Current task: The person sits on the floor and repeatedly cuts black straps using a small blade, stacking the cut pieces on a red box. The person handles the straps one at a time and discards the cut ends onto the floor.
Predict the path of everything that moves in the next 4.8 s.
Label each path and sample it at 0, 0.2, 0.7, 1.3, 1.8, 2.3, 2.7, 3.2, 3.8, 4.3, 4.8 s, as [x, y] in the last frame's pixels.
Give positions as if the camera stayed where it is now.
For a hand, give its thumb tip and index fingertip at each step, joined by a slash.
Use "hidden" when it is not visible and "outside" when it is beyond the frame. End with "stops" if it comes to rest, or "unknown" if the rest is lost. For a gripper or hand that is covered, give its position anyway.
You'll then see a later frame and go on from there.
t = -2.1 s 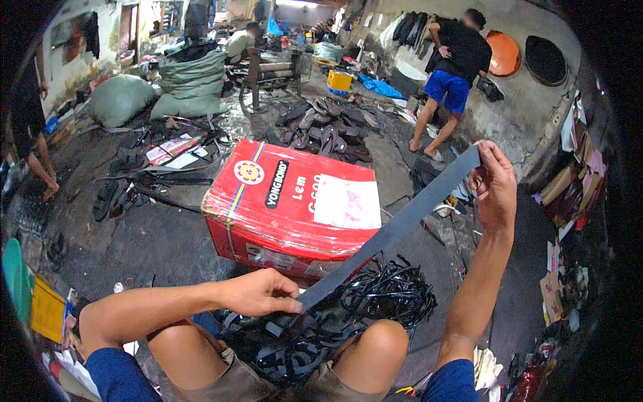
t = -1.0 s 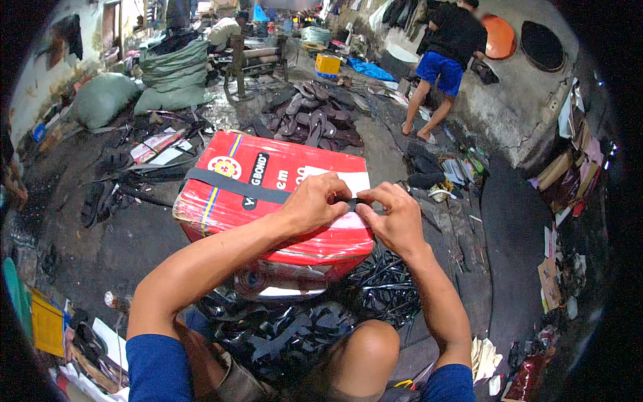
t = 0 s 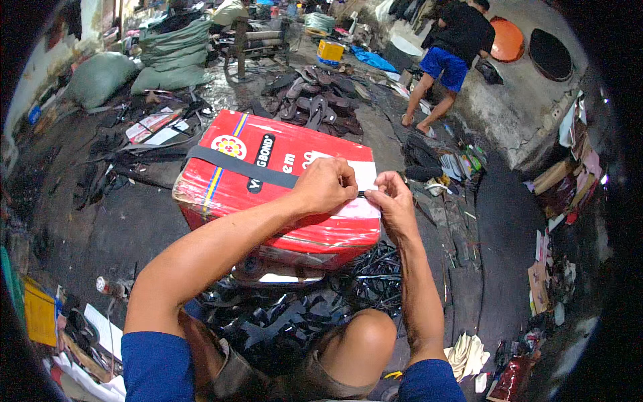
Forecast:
black rubber strap: [267, 176] [263, 177] [270, 183] [273, 188] [282, 191] [342, 216] [351, 227] [394, 275] hidden hidden hidden
left hand: [353, 189]/[350, 187] [349, 187]/[346, 185] [367, 190]/[364, 188] [369, 193]/[366, 190] [368, 194]/[368, 192] [361, 193]/[362, 192] [361, 197]/[368, 194] [372, 209]/[388, 197] [335, 283]/[349, 268] [342, 296]/[352, 268] [300, 322]/[325, 271]
right hand: [366, 193]/[373, 187] [364, 190]/[372, 184] [376, 191]/[376, 202] [377, 170]/[377, 175] [352, 221]/[352, 223] [333, 264]/[335, 267] [353, 266]/[355, 268] [432, 275]/[434, 279] [308, 318]/[309, 313] [346, 279]/[347, 267] [344, 284]/[347, 284]

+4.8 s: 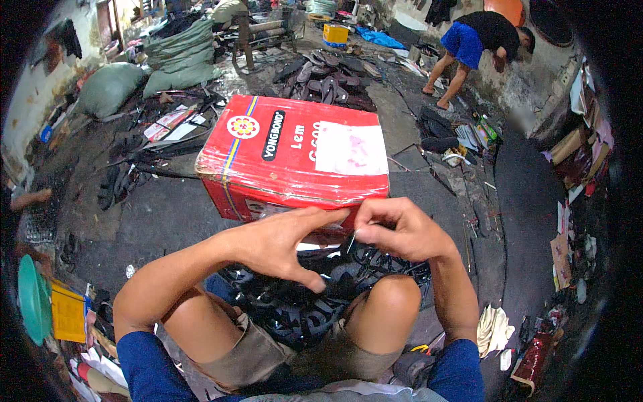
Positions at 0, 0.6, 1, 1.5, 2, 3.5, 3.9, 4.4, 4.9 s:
black rubber strap: [337, 263] [362, 205] [361, 230] [287, 155] [275, 149] [284, 148] [289, 149] [295, 150] [297, 160]
left hand: [318, 279]/[340, 227] [318, 238]/[315, 244] [262, 302]/[294, 281] [228, 174]/[225, 180] [337, 141]/[336, 119] [366, 157]/[363, 154] [375, 154]/[372, 150] [387, 154]/[383, 151] [375, 154]/[374, 154]
right hand: [357, 236]/[360, 238] [452, 170]/[460, 160] [448, 183]/[452, 171] [386, 135]/[390, 138] [363, 153]/[372, 137] [379, 157]/[383, 147] [386, 151]/[387, 161] [395, 126]/[393, 142] [371, 176]/[369, 182]

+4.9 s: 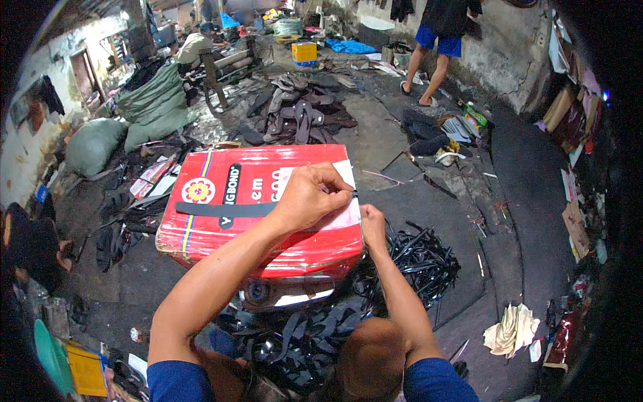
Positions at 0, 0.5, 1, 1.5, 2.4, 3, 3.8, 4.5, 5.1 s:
black rubber strap: [269, 209] [356, 220] [384, 258] [373, 249] [444, 221] hidden hidden hidden hidden
black rubber strap: hidden hidden hidden hidden hidden hidden [419, 315] [224, 208] [240, 208]
left hand: [346, 193]/[345, 192] [352, 192]/[350, 191] [364, 212]/[362, 182] [289, 282]/[290, 288] [284, 316]/[272, 309] [278, 342]/[286, 318] [343, 358]/[348, 354] [133, 211]/[134, 205] [333, 200]/[329, 189]
right hand: [356, 205]/[356, 212] [363, 267]/[365, 270] [383, 232]/[385, 234] [461, 179]/[461, 184] [494, 195]/[503, 201] [337, 331]/[342, 322] [523, 264]/[475, 276] [342, 196]/[343, 194] [344, 200]/[347, 188]

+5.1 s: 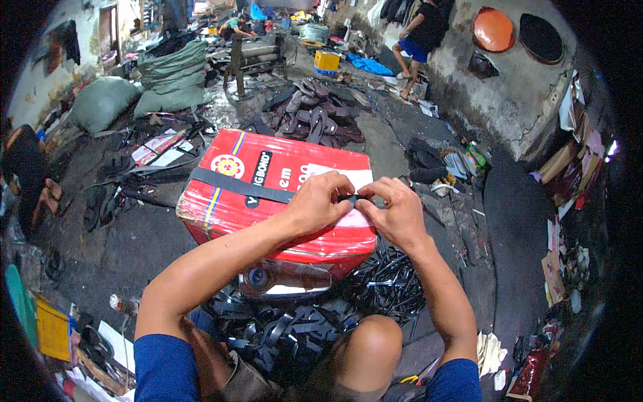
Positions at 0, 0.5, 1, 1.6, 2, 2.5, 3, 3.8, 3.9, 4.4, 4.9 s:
black rubber strap: [263, 193] [268, 187] [268, 186] [276, 188] [276, 190] [354, 209] [352, 236] [399, 285] [397, 287] hidden hidden
black rubber strap: hidden hidden hidden hidden hidden hidden hidden hidden hidden [291, 331] [346, 272]
left hand: [351, 204]/[348, 194] [349, 206]/[349, 198] [349, 198]/[347, 196] [366, 198]/[363, 197] [365, 198]/[362, 197] [362, 199]/[361, 197] [359, 201]/[364, 199] [367, 210]/[379, 196] [366, 210]/[376, 194] [361, 224]/[376, 206] [357, 285]/[348, 271]
right hand: [361, 205]/[366, 195] [364, 209]/[366, 200] [362, 196]/[366, 191] [379, 195]/[377, 207] [371, 171]/[373, 180] [350, 250]/[350, 253] [351, 272]/[351, 274] [430, 273]/[434, 275] [431, 273]/[437, 275] [316, 333]/[318, 328] [359, 282]/[358, 270]

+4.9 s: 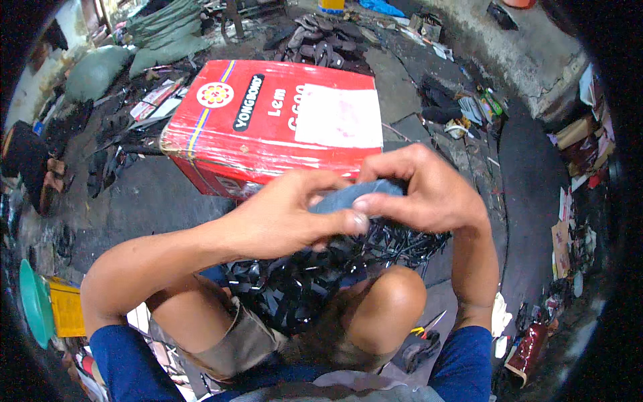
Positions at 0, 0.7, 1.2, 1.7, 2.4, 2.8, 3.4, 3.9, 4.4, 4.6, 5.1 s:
black rubber strap: [347, 199] [278, 100] [270, 118] [266, 114] [265, 113] [265, 114] [269, 122] [268, 123] [365, 141] [361, 164] [368, 171]
left hand: [360, 214]/[351, 199] [268, 87]/[258, 102] [238, 83]/[241, 54] [359, 130]/[357, 120] [358, 132]/[358, 122] [357, 123]/[354, 121] [375, 124]/[371, 122] [371, 123]/[368, 122] [366, 122]/[365, 121] [369, 124]/[368, 123] [368, 129]/[377, 124]
right hand: [362, 211]/[363, 198] [359, 109]/[367, 117] [367, 122]/[367, 120] [371, 130]/[374, 123] [372, 132]/[374, 122] [369, 125]/[375, 115] [386, 120]/[388, 133] [378, 97]/[384, 109] [362, 186]/[362, 192] [357, 208]/[358, 213] [373, 214]/[373, 216]

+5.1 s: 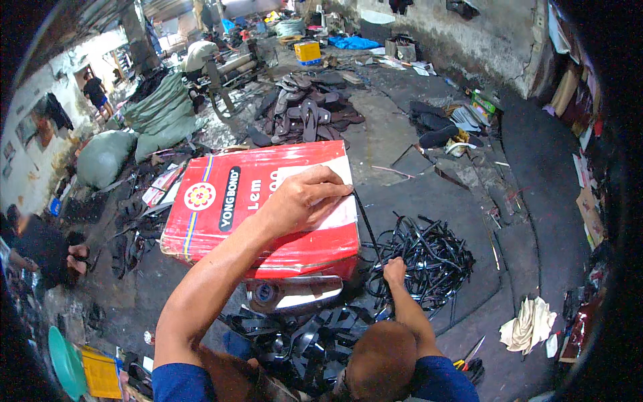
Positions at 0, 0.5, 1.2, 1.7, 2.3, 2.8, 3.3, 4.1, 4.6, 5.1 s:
black rubber strap: [369, 227] [409, 258] hidden hidden hidden hidden hidden hidden hidden hidden
black rubber strap: hidden hidden hidden [309, 271] [251, 210] [244, 213] [245, 209] [251, 211] [259, 209] [279, 209]
left hand: [343, 200]/[350, 193] [336, 209]/[354, 194] [331, 320]/[351, 283] [263, 296]/[264, 263] [222, 183]/[216, 161] [332, 201]/[329, 191] [333, 205]/[332, 193] [344, 192]/[339, 190] [352, 189]/[349, 188] [345, 191]/[345, 188]
right hand: [390, 262]/[391, 264] [441, 252]/[444, 252] [340, 327]/[339, 325] [375, 275]/[368, 239] [328, 201]/[333, 191] [341, 200]/[343, 190] [347, 202]/[348, 190] [356, 181]/[362, 195] [354, 152]/[363, 165] [366, 228]/[367, 233]

